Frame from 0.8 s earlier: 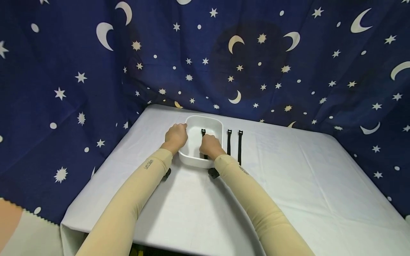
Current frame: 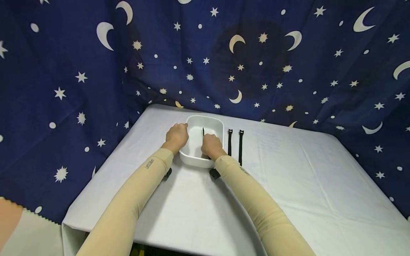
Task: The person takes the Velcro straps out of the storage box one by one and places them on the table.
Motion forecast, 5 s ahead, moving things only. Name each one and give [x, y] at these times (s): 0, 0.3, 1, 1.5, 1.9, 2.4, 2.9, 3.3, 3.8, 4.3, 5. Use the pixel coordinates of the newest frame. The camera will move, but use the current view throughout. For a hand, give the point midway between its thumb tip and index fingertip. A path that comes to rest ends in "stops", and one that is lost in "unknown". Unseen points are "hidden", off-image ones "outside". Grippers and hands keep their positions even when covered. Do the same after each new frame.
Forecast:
black Velcro strap: [204, 144] [203, 143] [206, 137] [223, 133] [234, 135] [250, 139] [260, 145] [258, 147] [256, 150] stops
right hand: [212, 147] [211, 148] [216, 139] [230, 134] [241, 138] [257, 139] [267, 146] [265, 147] [263, 150] stops

